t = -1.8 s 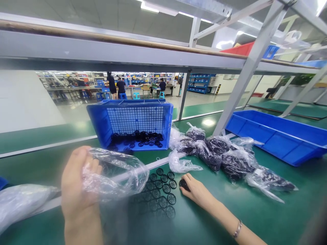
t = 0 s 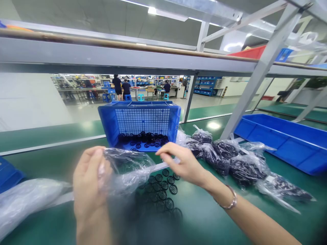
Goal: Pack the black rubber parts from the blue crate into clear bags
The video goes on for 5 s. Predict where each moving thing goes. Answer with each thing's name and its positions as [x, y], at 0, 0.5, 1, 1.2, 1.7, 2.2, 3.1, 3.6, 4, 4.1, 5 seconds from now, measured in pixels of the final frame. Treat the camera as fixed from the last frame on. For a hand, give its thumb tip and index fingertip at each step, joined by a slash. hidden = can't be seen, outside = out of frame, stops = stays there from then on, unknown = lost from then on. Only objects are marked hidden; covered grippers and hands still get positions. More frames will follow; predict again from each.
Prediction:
clear plastic bag: [125, 191] [122, 187] [124, 188] [124, 187] [122, 186] [122, 184] [128, 199] [117, 214] outside outside outside
handful of black rubber wheels: hidden [180, 177] [176, 191] [174, 182] [167, 173] [171, 185] [134, 172] hidden hidden hidden hidden
handful of black rubber wheels: hidden hidden hidden hidden hidden hidden hidden hidden outside outside [179, 235]
left hand: [107, 150]/[105, 150] [101, 150]/[98, 150] [100, 148]/[98, 150] [100, 149]/[98, 151] [95, 148]/[96, 151] [95, 148]/[96, 150] [122, 151]/[121, 151] [103, 156]/[103, 155] outside outside [12, 203]/outside
right hand: [161, 159]/[155, 159] [181, 179]/[178, 176] [177, 194]/[174, 190] [175, 185]/[170, 179] [168, 175]/[163, 170] [171, 189]/[166, 184] [127, 184]/[129, 177] [107, 202]/[112, 190] outside outside [184, 243]/[176, 232]

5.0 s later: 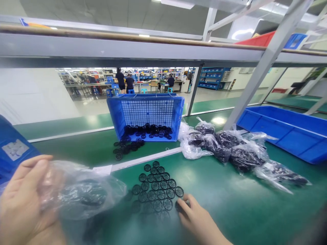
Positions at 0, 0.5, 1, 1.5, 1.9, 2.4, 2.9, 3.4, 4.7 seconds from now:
clear plastic bag: [86, 201] [92, 195] [92, 196] [96, 196] [102, 200] [100, 232] [95, 219] [104, 201] [108, 198]
handful of black rubber wheels: [180, 206] [183, 196] [179, 200] [172, 211] [167, 214] [111, 199] hidden hidden hidden
handful of black rubber wheels: hidden hidden hidden hidden hidden hidden hidden [172, 183] [166, 191]
left hand: [59, 162]/[50, 160] [64, 159]/[55, 157] [65, 157]/[59, 155] [64, 156]/[59, 156] [79, 156]/[80, 156] [110, 172]/[111, 171] [96, 168]/[96, 162] [88, 164]/[87, 160] [95, 162]/[92, 159]
right hand: [185, 212]/[178, 204] [184, 198]/[181, 194] [183, 204]/[177, 200] [177, 217]/[170, 211] [176, 221]/[169, 219] [96, 215]/[97, 210] [87, 209]/[85, 205] [174, 191]/[172, 182] [169, 193]/[163, 189]

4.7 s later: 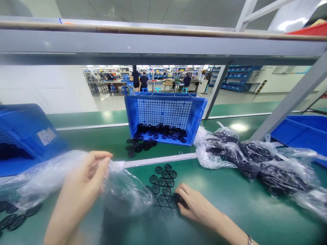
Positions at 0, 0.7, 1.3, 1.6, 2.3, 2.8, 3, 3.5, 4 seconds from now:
clear plastic bag: [124, 201] [123, 201] [123, 202] [122, 202] [127, 209] [124, 195] [120, 204] [128, 197] [128, 194]
handful of black rubber wheels: [179, 200] [171, 213] [160, 215] [164, 219] [167, 194] hidden hidden hidden hidden
handful of black rubber wheels: hidden hidden hidden hidden hidden [169, 177] [169, 177] [174, 181] [169, 167]
left hand: [113, 161]/[110, 156] [111, 160]/[110, 155] [110, 160]/[110, 156] [109, 160]/[110, 157] [121, 166]/[123, 164] [120, 170]/[120, 162] [112, 166]/[112, 158] [121, 162]/[119, 157] [120, 160]/[120, 156]
right hand: [183, 202]/[176, 197] [175, 221]/[171, 216] [164, 226]/[157, 214] [166, 228]/[162, 221] [160, 204]/[153, 193] unknown

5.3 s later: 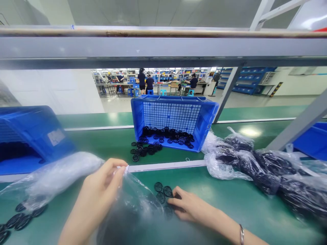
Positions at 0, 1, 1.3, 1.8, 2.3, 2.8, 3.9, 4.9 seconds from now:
clear plastic bag: [132, 212] [137, 213] [129, 202] [113, 215] [116, 211] [116, 210] [111, 216] [105, 215]
handful of black rubber wheels: [176, 200] [162, 189] hidden hidden hidden hidden hidden hidden
handful of black rubber wheels: [160, 195] [160, 195] [160, 195] [166, 212] [166, 201] [163, 194] [150, 213] [164, 196]
left hand: [126, 168]/[127, 166] [129, 172]/[130, 172] [126, 175]/[127, 172] [108, 168]/[109, 164] [110, 167]/[110, 163] [111, 166]/[112, 164] [102, 168]/[103, 163] [96, 169]/[97, 162]
right hand: [179, 210]/[170, 203] [159, 195]/[153, 184] [93, 228]/[83, 226] [169, 214]/[166, 206] [167, 204]/[162, 198] [162, 197]/[156, 190] [155, 228]/[150, 223] [138, 216]/[131, 208]

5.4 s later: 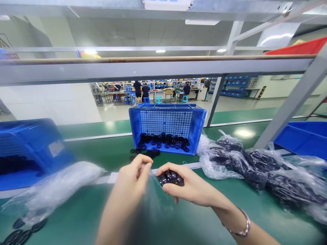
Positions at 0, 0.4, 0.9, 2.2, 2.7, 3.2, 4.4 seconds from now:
clear plastic bag: [156, 208] [180, 200] [179, 193] [203, 202] [197, 200] [194, 197] [188, 204]
left hand: [150, 165]/[152, 167] [180, 163]/[182, 166] [166, 172]/[170, 169] [223, 223]/[204, 174] [214, 197]/[212, 187] [187, 168]/[193, 181] [200, 184]/[198, 187]
right hand: [163, 186]/[157, 178] [174, 200]/[175, 198] unknown

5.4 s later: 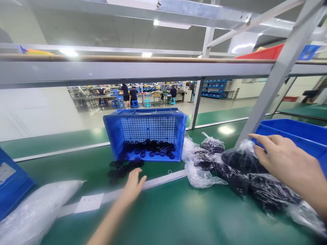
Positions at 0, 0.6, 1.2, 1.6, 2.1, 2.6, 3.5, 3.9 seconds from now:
pile of black rubber wheels: [149, 148] [150, 148] [153, 158] [148, 160] stops
black rubber wheel: hidden hidden hidden [166, 173] [168, 180] [162, 195] [169, 216] [169, 216]
left hand: [144, 176]/[143, 171] [137, 142]/[135, 139] [151, 163]/[151, 157] [153, 204]/[155, 192] [151, 200]/[154, 194] stops
right hand: [255, 145]/[251, 136] [161, 142]/[163, 141] [165, 160]/[163, 153] [170, 172]/[168, 171] [169, 182]/[166, 175] [162, 196]/[161, 195] [166, 187]/[165, 188] [160, 174]/[159, 173]

